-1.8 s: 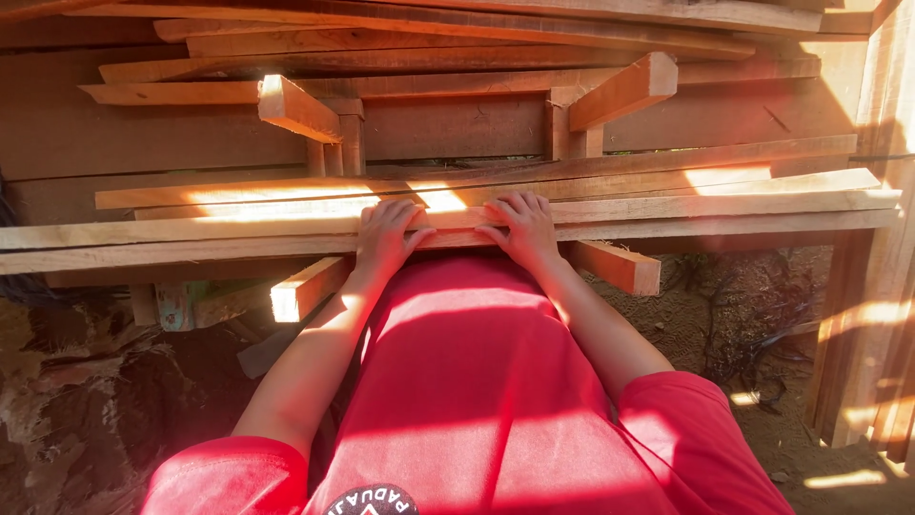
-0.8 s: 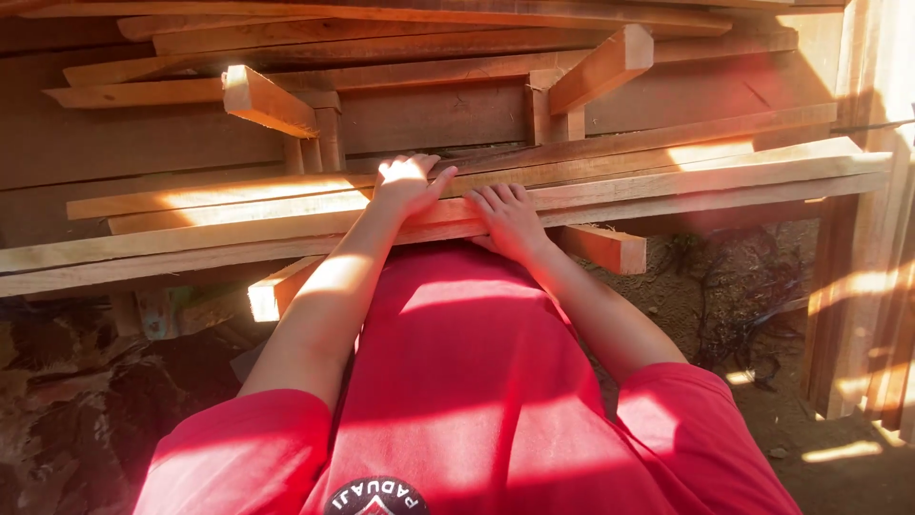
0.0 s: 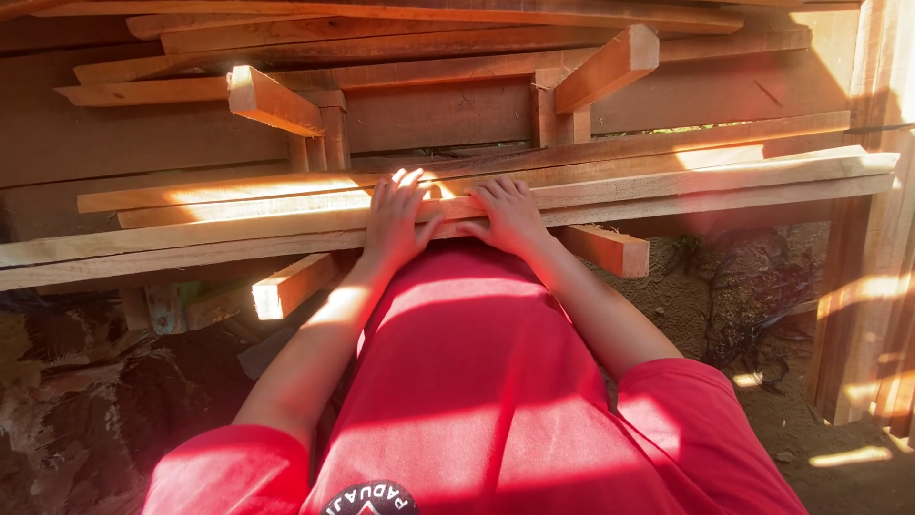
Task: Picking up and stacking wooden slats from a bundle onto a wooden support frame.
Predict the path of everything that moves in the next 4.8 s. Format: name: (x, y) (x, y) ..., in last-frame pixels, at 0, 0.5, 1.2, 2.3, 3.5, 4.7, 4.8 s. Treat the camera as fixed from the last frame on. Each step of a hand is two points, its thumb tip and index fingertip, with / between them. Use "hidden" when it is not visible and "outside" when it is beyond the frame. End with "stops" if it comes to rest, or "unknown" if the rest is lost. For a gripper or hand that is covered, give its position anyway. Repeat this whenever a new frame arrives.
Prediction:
left hand: (444, 215)/(432, 185) (419, 242)/(427, 229) (422, 242)/(425, 236) (425, 240)/(418, 243) (414, 244)/(407, 221) (423, 244)/(416, 218) (422, 246)/(416, 218)
right hand: (465, 232)/(470, 193) (471, 209)/(480, 191) (472, 215)/(471, 187) (472, 210)/(475, 179) (477, 240)/(477, 208) stops

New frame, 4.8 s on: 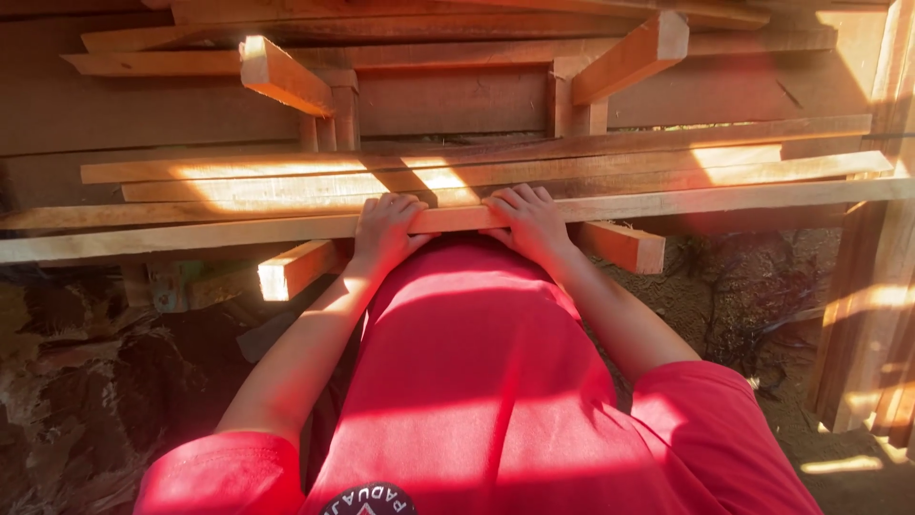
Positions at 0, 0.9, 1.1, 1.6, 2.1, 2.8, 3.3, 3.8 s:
left hand: (430, 236)/(425, 206) (430, 235)/(422, 210) (435, 235)/(425, 206) (437, 233)/(431, 202) (437, 237)/(430, 208) (444, 229)/(432, 202) (443, 231)/(439, 204) (445, 204)/(431, 197)
right hand: (485, 230)/(487, 201) (491, 228)/(498, 207) (487, 233)/(497, 204) (478, 231)/(491, 196) (434, 154)/(480, 162) (452, 157)/(468, 136) (462, 158)/(478, 140) (461, 158)/(477, 142)

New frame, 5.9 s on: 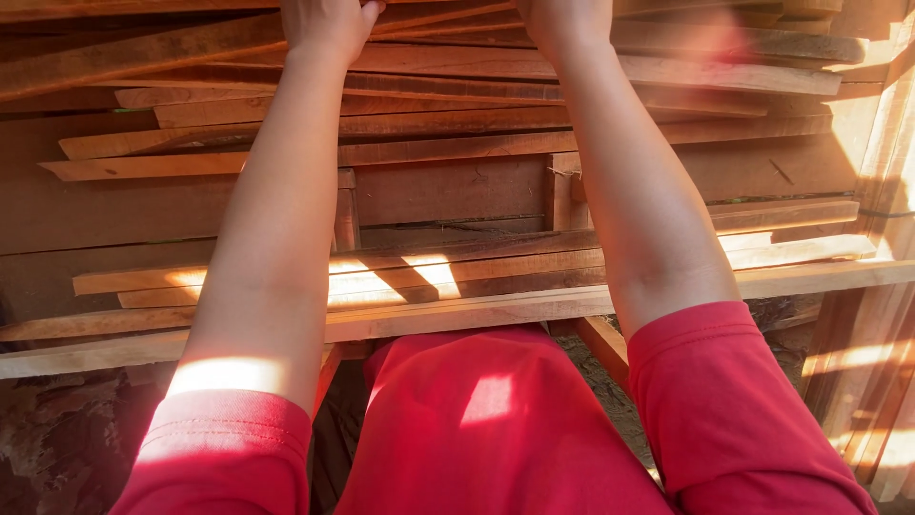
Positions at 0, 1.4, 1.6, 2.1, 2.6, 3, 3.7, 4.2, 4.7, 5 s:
brown wooden slat: (443, 3) (462, 223) (460, 216) (452, 230) (456, 272) (454, 307) (455, 302) (462, 299) (455, 296) (453, 299)
left hand: (367, 18)/outside (414, 237)/(411, 212) (422, 223)/(410, 204) (423, 224)/(409, 220) (426, 276)/(416, 253) (425, 313)/(409, 300) (423, 289)/(412, 289) (423, 291)/(416, 290) (418, 292)/(411, 291) (417, 285)/(410, 284)
right hand: (512, 16)/(530, 0) (493, 239)/(508, 204) (485, 231)/(503, 204) (475, 237)/(504, 224) (478, 279)/(495, 258) (482, 310)/(496, 296) (486, 299)/(495, 289) (493, 297)/(499, 289) (492, 295)/(496, 290) (492, 289)/(496, 285)

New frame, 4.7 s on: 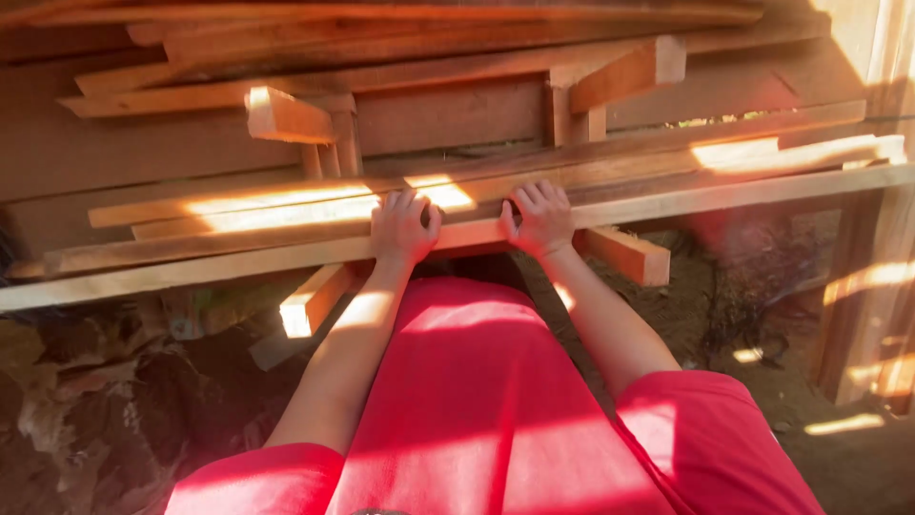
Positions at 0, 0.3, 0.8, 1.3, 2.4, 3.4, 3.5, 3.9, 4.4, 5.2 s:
dark brown wooden slat: outside outside outside outside outside outside outside outside outside (473, 134)
left hand: (428, 213)/(422, 213) (427, 205)/(421, 206) (431, 206)/(427, 206) (433, 214)/(427, 213) (444, 264)/(445, 217) outside outside outside outside (462, 157)/(459, 137)
right hand: (504, 207)/(508, 204) (504, 201)/(508, 197) (504, 202)/(510, 199) (501, 208)/(505, 201) (445, 195)/(472, 172) outside outside outside outside (484, 156)/(496, 135)

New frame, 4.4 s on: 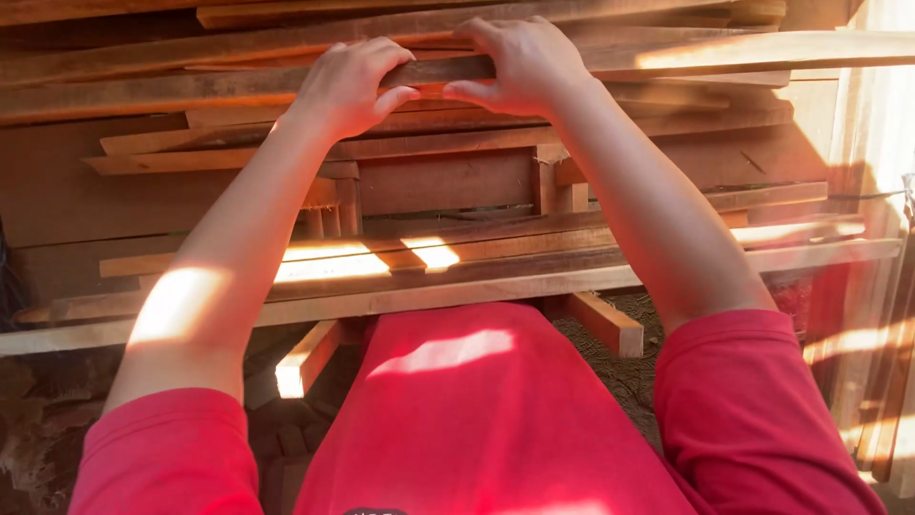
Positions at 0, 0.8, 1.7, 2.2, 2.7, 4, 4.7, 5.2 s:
dark brown wooden slat: (443, 69) (460, 236) (440, 240) (440, 260) (440, 270) (432, 265) (432, 297) (436, 296)
left hand: (412, 93)/(407, 58) (451, 231)/(448, 211) (424, 216)/(407, 226) (427, 256)/(420, 238) (429, 252)/(420, 238) (425, 267)/(419, 242) (433, 305)/(417, 270) (433, 312)/(424, 269)
right hand: (452, 91)/(468, 32) (470, 234)/(482, 211) (449, 222)/(482, 222) (456, 262)/(463, 235) (454, 266)/(457, 247) (445, 264)/(451, 242) (453, 287)/(458, 269) (446, 308)/(460, 266)

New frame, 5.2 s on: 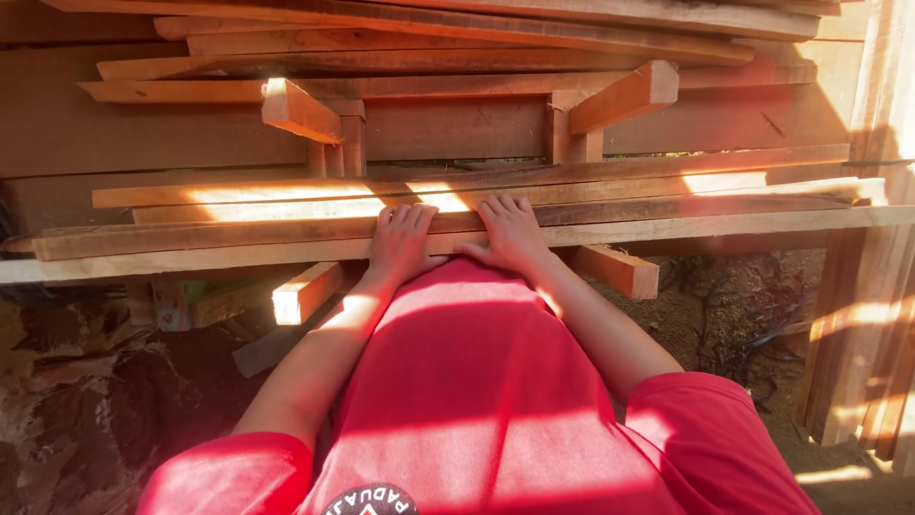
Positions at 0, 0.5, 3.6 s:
left hand: (444, 257)/(437, 209) (445, 254)/(434, 207) outside
right hand: (459, 248)/(475, 207) (467, 258)/(471, 204) outside

